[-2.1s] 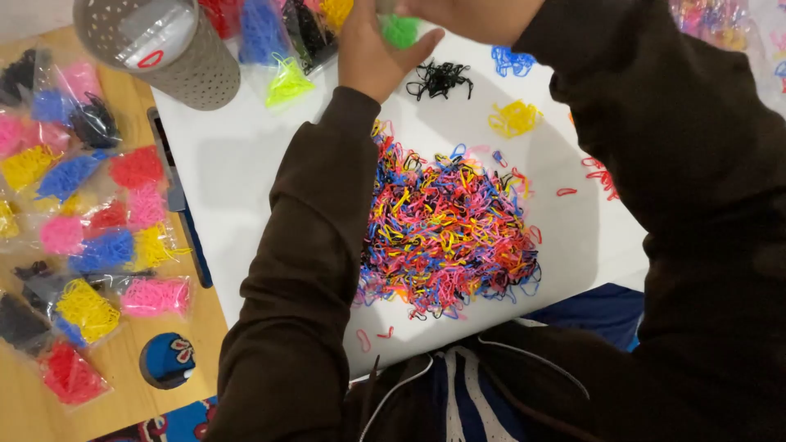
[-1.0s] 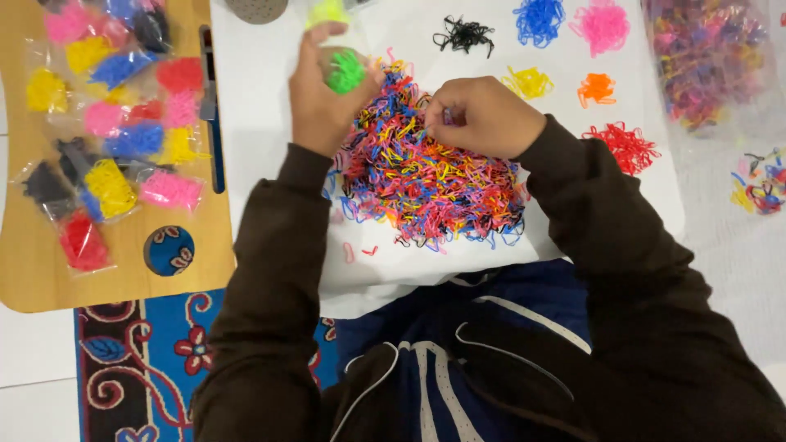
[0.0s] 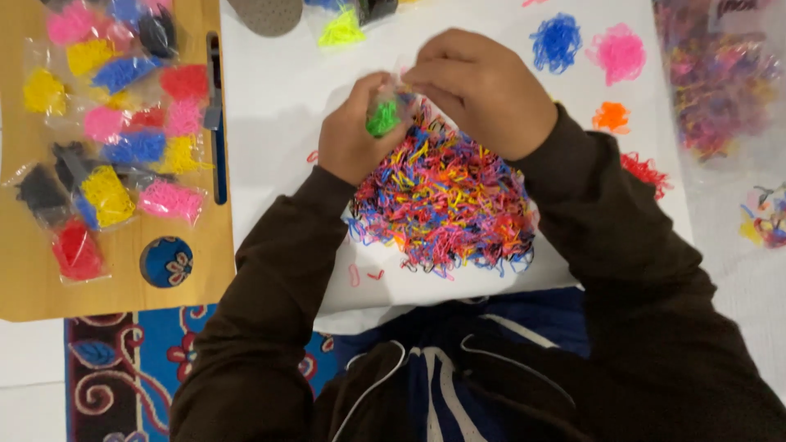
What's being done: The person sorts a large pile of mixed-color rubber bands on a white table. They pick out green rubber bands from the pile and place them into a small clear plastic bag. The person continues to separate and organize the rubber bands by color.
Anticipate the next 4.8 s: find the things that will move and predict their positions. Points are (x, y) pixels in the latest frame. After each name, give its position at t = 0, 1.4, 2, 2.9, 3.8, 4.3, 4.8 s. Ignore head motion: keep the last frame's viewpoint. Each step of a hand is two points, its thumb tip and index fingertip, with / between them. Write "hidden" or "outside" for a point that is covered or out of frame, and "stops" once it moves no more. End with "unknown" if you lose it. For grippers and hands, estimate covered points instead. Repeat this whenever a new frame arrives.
small clear plastic bag of green rubber bands: (386, 112) (352, 94) (358, 95) (378, 106) (401, 111) stops
green rubber band: hidden (436, 139) (447, 128) (462, 112) hidden hidden hidden
left hand: (413, 118)/(389, 81) (382, 93)/(348, 58) (385, 95)/(355, 60) (400, 113)/(382, 71) (405, 123)/(402, 78) (406, 116)/(396, 74) (407, 116)/(398, 75)
right hand: (414, 83)/(408, 72) (444, 133)/(435, 124) (462, 144)/(459, 142) (464, 119)/(454, 93) (466, 99)/(451, 81) (448, 169)/(445, 157) (459, 127)/(460, 132)

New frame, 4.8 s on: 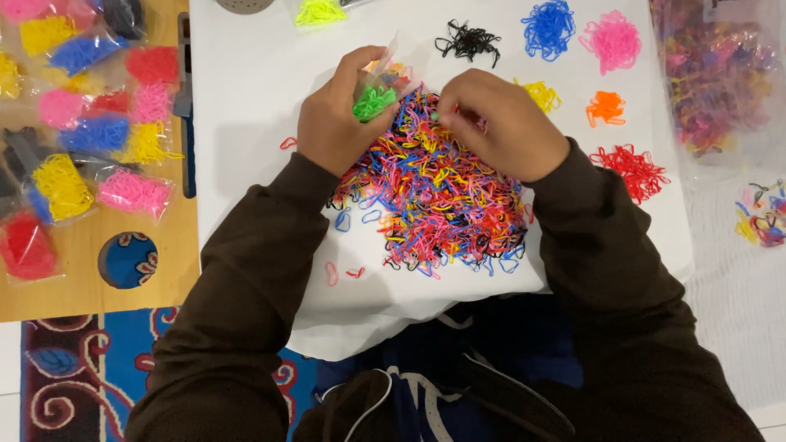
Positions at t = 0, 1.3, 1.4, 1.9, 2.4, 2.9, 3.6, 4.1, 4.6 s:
small clear plastic bag of green rubber bands: (378, 95) (381, 97) (381, 99) (379, 97) (376, 100) (375, 98) (369, 97) (341, 79) (307, 53)
left hand: (391, 104)/(380, 56) (399, 104)/(384, 60) (397, 106)/(383, 60) (398, 107)/(373, 58) (392, 108)/(376, 58) (392, 107)/(376, 57) (389, 100)/(370, 55) (377, 84)/(337, 28) (343, 54)/outside
right hand: (446, 114)/(447, 120) (425, 175)/(419, 171) (427, 176)/(418, 173) (423, 262)/(426, 260) (432, 153)/(433, 153) (475, 90)/(471, 94) (438, 130)/(443, 133) (450, 105)/(453, 105) (468, 109)/(448, 112)

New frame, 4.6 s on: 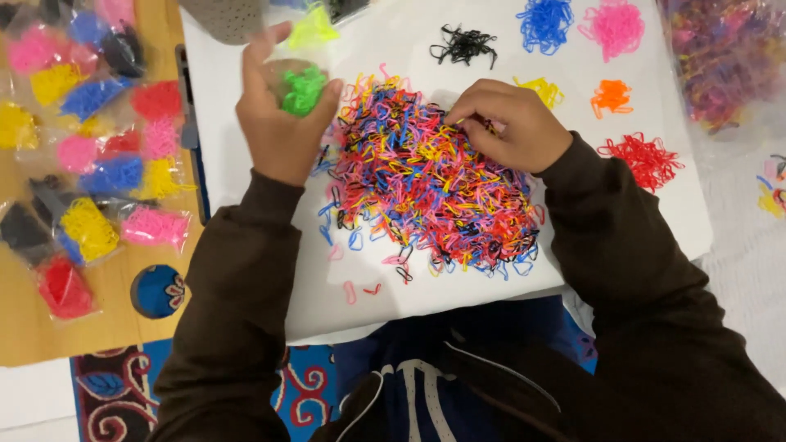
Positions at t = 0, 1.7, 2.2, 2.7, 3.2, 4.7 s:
small clear plastic bag of green rubber bands: (303, 86) (290, 85) (293, 84) (305, 86) (397, 114) (368, 101)
left hand: (338, 81)/(291, 34) (319, 84)/(291, 55) (321, 84)/(294, 56) (339, 87)/(304, 52) (429, 137)/(398, 64) (394, 107)/(368, 72)

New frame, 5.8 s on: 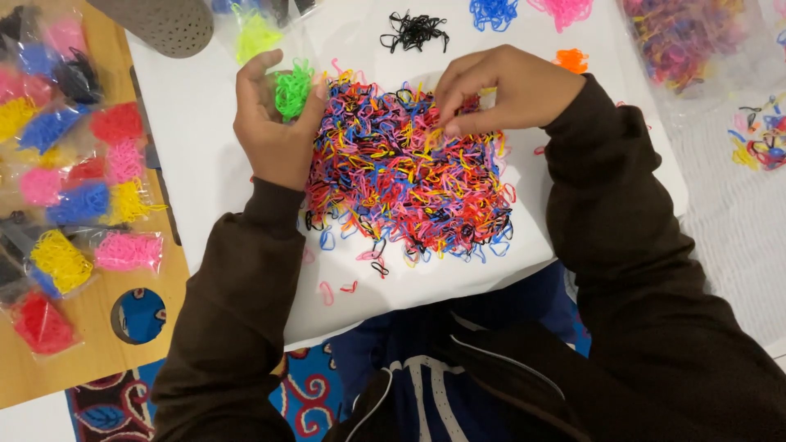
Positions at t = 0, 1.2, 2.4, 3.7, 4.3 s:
small clear plastic bag of green rubber bands: (293, 87) (299, 91) (301, 91) (368, 50) (422, 68)
left hand: (321, 82)/(282, 60) (325, 85)/(288, 61) (330, 89)/(289, 61) (306, 83)/(269, 41) (287, 130)/(283, 121)
right hand: (450, 133)/(442, 129) (420, 108)/(410, 102) (391, 114)/(390, 115) (388, 43)/(394, 41) (443, 65)/(447, 69)

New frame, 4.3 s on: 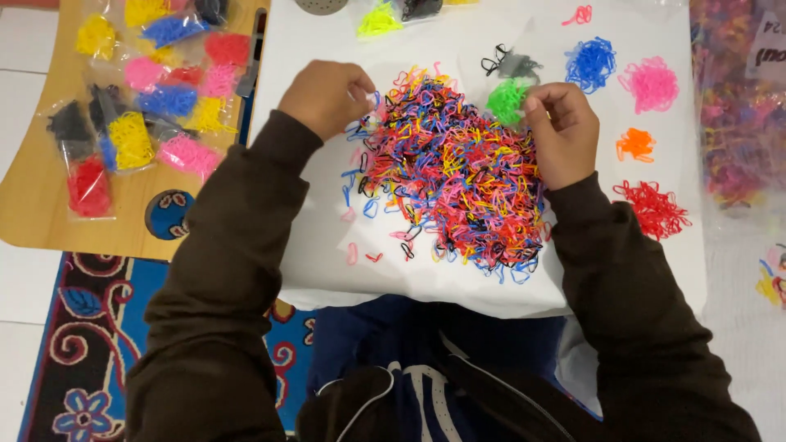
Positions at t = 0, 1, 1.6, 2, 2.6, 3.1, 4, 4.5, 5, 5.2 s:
small clear plastic bag of green rubber bands: (511, 93) (500, 99) (497, 100) (496, 100) (496, 102) (499, 104) stops
left hand: (370, 105)/(369, 97) (359, 80)/(389, 60) (383, 84)/(379, 90) (402, 80)/(400, 64) (462, 41)/(455, 22) (523, 64)/(523, 60) (383, 118)/(396, 112) (395, 163)/(398, 169) (393, 151)/(385, 171) (408, 148)/(407, 156)
right hand: (530, 98)/(532, 102) (512, 111)/(513, 112) (511, 113)/(510, 113) (510, 113)/(509, 114) (509, 115)/(509, 114) (509, 114)/(510, 113) (518, 107)/(518, 108) stops

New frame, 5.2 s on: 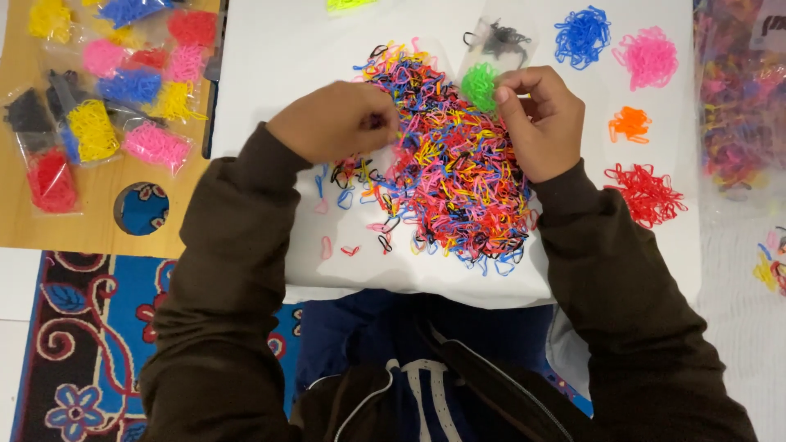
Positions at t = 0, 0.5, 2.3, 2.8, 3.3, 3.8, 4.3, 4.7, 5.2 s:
small clear plastic bag of green rubber bands: (485, 79) (484, 79) (483, 81) (486, 84) (468, 96) (394, 33) (389, 51) (380, 47) (382, 51)
green rubber band: hidden (402, 95) (437, 21) hidden hidden hidden hidden hidden hidden
left hand: (385, 133)/(384, 143) (396, 96)/(400, 85) (428, 41)/(432, 30) (496, 43)/(504, 43) (471, 124)/(486, 71) (412, 50)/(400, 17) (404, 65)/(391, 35) (395, 60)/(380, 30) (395, 62)/(381, 34)
right hand: (502, 87)/(502, 89) (500, 90)/(502, 90) (498, 94)/(498, 93) (501, 93)/(500, 93) (495, 105)/(494, 104) (529, 121)/(528, 98) (468, 137)/(464, 101) (495, 188)/(485, 169) (485, 150)/(475, 132)

